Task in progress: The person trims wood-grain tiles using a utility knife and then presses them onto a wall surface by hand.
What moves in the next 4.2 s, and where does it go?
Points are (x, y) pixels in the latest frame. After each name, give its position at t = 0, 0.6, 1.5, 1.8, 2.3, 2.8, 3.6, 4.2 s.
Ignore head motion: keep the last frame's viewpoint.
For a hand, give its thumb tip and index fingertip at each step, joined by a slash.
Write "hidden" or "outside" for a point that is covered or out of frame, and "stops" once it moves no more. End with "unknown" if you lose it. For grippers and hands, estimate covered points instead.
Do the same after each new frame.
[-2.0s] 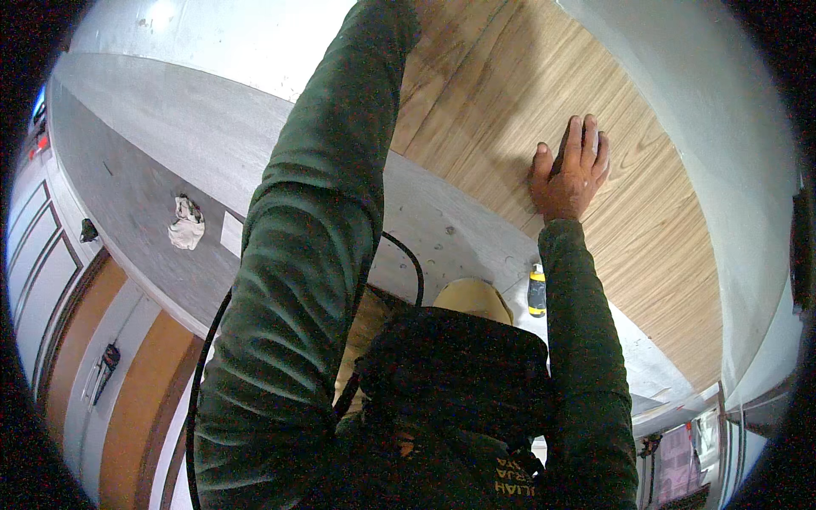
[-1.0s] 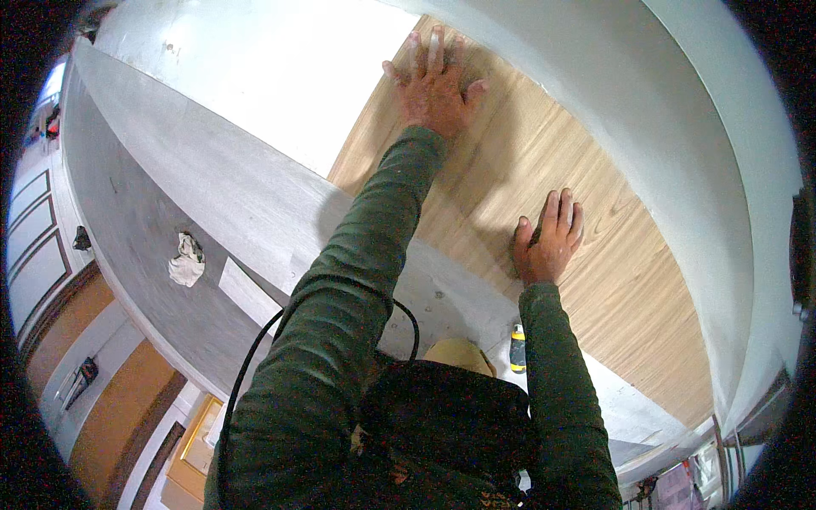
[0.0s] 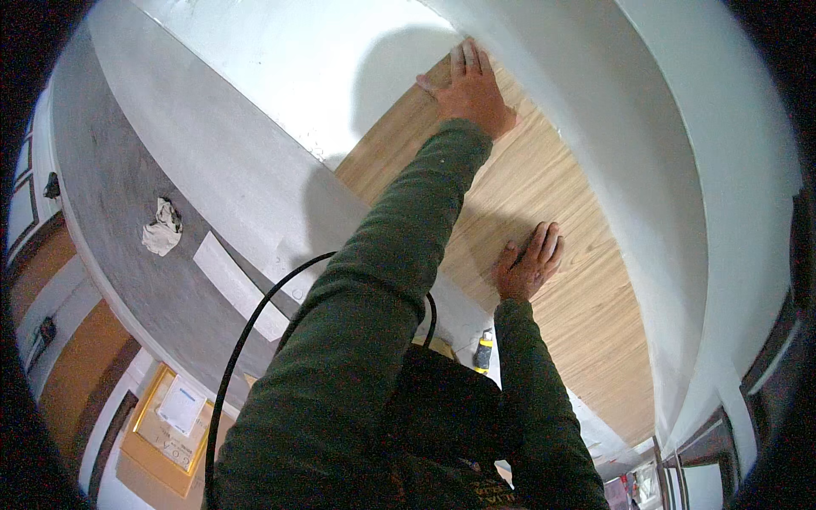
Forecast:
wood-grain tile: (425, 130) (411, 141) (425, 137) stops
left hand: (512, 110)/(476, 45) (502, 110)/(462, 43) (448, 174)/(418, 141) (322, 156)/(289, 137) (336, 149)/(303, 109) (312, 126)/(302, 108) (315, 126)/(313, 122) (265, 171)/(243, 145)

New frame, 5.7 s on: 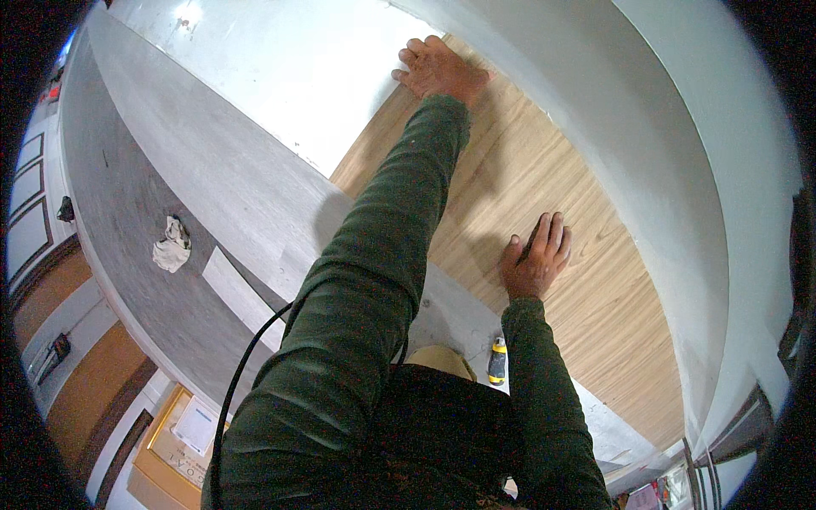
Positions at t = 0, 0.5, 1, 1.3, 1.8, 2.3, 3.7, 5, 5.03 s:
wood-grain tile: (411, 125) (412, 125) (391, 160) (196, 384) outside (304, 506) outside stops
yellow and black utility knife: (497, 361) (497, 361) (497, 361) (497, 361) (496, 361) outside outside outside outside
left hand: (487, 73)/(432, 50) (480, 70)/(416, 45) (428, 73)/(355, 55) (184, 297)/(154, 182) (253, 506)/(190, 475) (313, 501)/(290, 454) outside/(300, 497) outside/(304, 489) outside/(303, 490)
right hand: (517, 239)/(547, 215) (516, 237)/(546, 216) (517, 231)/(548, 209) (523, 307)/(554, 294) (497, 325)/(512, 314) outside outside outside outside

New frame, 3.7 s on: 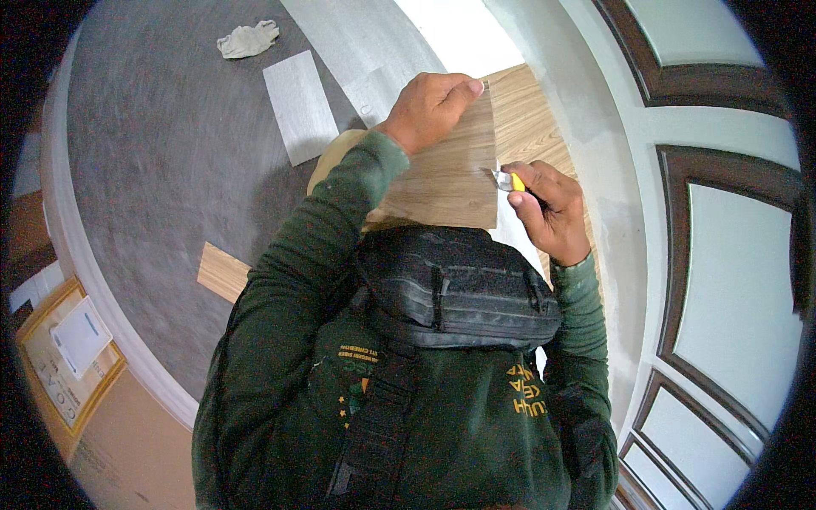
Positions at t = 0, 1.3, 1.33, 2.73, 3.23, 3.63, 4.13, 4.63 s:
yellow and black utility knife: (520, 187) (513, 158) (515, 161) (508, 128) (503, 120) (506, 106) (507, 113) (506, 86)
left hand: (481, 88)/(478, 92) (474, 86)/(471, 98) (473, 86)/(471, 97) (468, 76)/(464, 94) (463, 72)/(456, 94) (473, 79)/(464, 101) stops
right hand: (509, 196)/(509, 174) (500, 175)/(501, 155) (500, 173)/(501, 153) (499, 143)/(498, 131) (497, 142)/(496, 126) (498, 124)/(498, 114) (506, 134)/(504, 124) (503, 108)/(502, 100)

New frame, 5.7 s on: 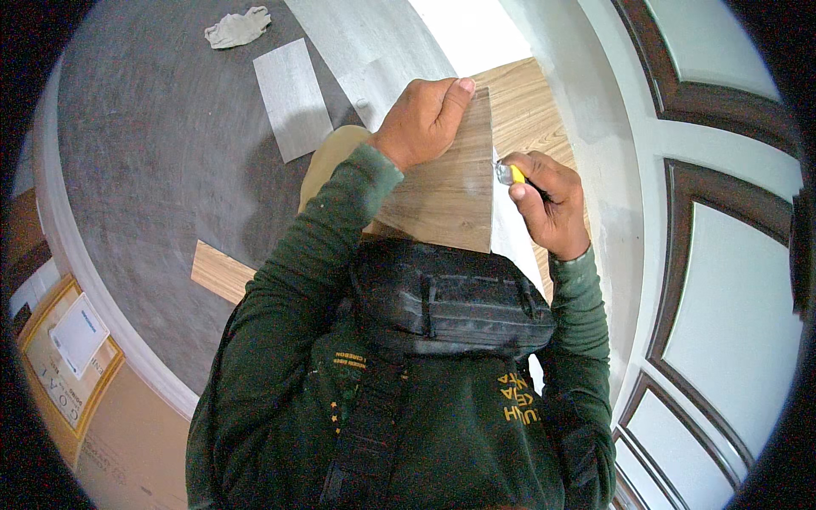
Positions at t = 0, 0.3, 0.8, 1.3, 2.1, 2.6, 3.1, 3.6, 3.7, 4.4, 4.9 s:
wood-grain tile: (437, 187) (438, 189) (435, 180) (439, 185) (441, 187) (445, 167) (423, 130) (442, 70) (449, 68) (481, 50) (477, 60)
yellow and black utility knife: (520, 177) (521, 180) (515, 155) (521, 146) (521, 122) (543, 122) (509, 198) (488, 192) (489, 189) (502, 163) (502, 163)
left hand: (470, 80)/(457, 110) (474, 82)/(456, 110) (468, 81)/(455, 103) (475, 84)/(462, 106) (478, 87)/(460, 110) (463, 76)/(452, 93) (428, 61)/(415, 80) (448, 18)/(428, 31) (456, 18)/(437, 29) (502, 17)/(488, 22) (498, 28)/(486, 25)
right hand: (510, 185)/(506, 165) (507, 185)/(507, 166) (501, 158)/(503, 141) (506, 154)/(505, 142) (508, 133)/(507, 118) (546, 113)/(528, 116) (499, 186)/(499, 181) (478, 203)/(487, 193) (476, 201)/(485, 189) (501, 122)/(521, 114) (499, 125)/(518, 116)

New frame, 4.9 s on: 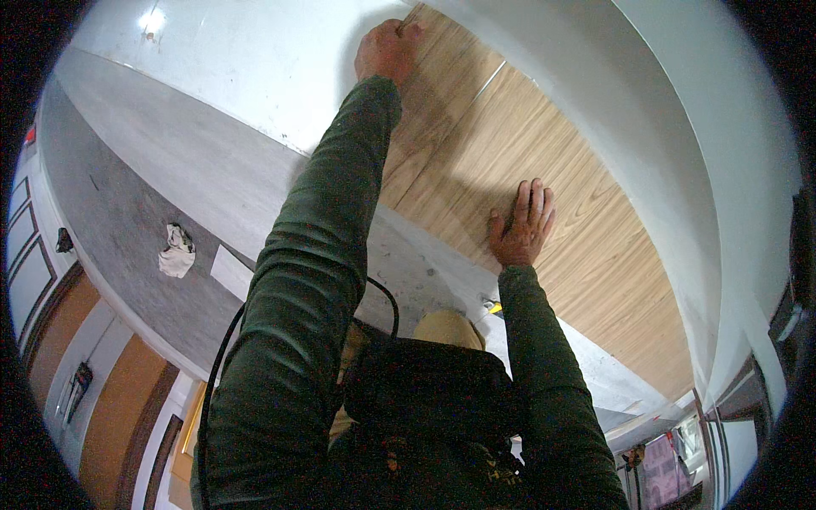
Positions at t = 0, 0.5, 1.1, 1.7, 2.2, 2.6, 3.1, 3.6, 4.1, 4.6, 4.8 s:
wood-grain tile: (418, 108) (404, 117) (403, 112) (398, 103) (399, 110) (396, 116) (393, 109) (393, 119) (399, 112) stops
left hand: (415, 27)/(399, 29) (413, 36)/(399, 24) (430, 80)/(381, 41) (442, 75)/(397, 32) (477, 66)/(425, 20) (479, 66)/(428, 14) (472, 72)/(422, 23) (469, 71)/(413, 26) (443, 116)/(417, 79) (344, 134)/(302, 103) (343, 145)/(310, 103)
right hand: (496, 209)/(524, 180) (499, 206)/(527, 178) (497, 208)/(524, 179) (496, 209)/(524, 180) (498, 211)/(526, 184) (497, 212)/(528, 184) (499, 208)/(528, 181) (497, 210)/(526, 183) (507, 210)/(539, 185) (453, 191)/(480, 162) (453, 187)/(481, 157)

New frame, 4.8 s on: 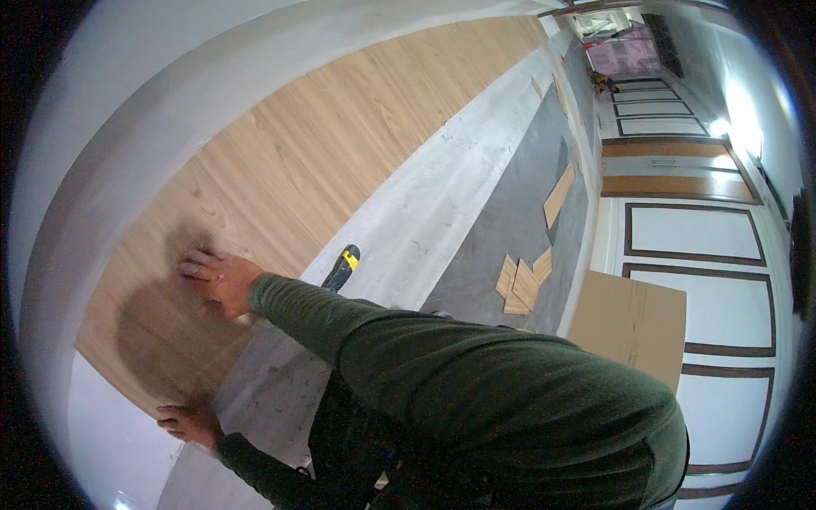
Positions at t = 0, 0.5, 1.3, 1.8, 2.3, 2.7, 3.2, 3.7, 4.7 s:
wood-grain tile: (153, 347) (153, 347) (153, 347) (153, 347) (146, 344) (144, 350) (142, 357) (141, 357) (144, 371)
yellow and black utility knife: (342, 269) (342, 269) (342, 269) (342, 269) (342, 269) (342, 269) (342, 269) (342, 269) (215, 266)
left hand: (192, 387)/(156, 407) (215, 381)/(164, 394) (235, 376)/(198, 408) (181, 348)/(160, 364) (106, 276)/(89, 327) (108, 279)/(85, 326) (106, 279)/(84, 324) (107, 280)/(87, 322) (114, 298)/(92, 323)
right hand: (212, 312)/(186, 281) (216, 304)/(194, 272) (220, 265)/(195, 238) (228, 258)/(204, 229) (237, 259)/(212, 231) (238, 263)/(213, 233) (239, 265)/(213, 231) (235, 262)/(211, 233) (245, 257)/(232, 248)

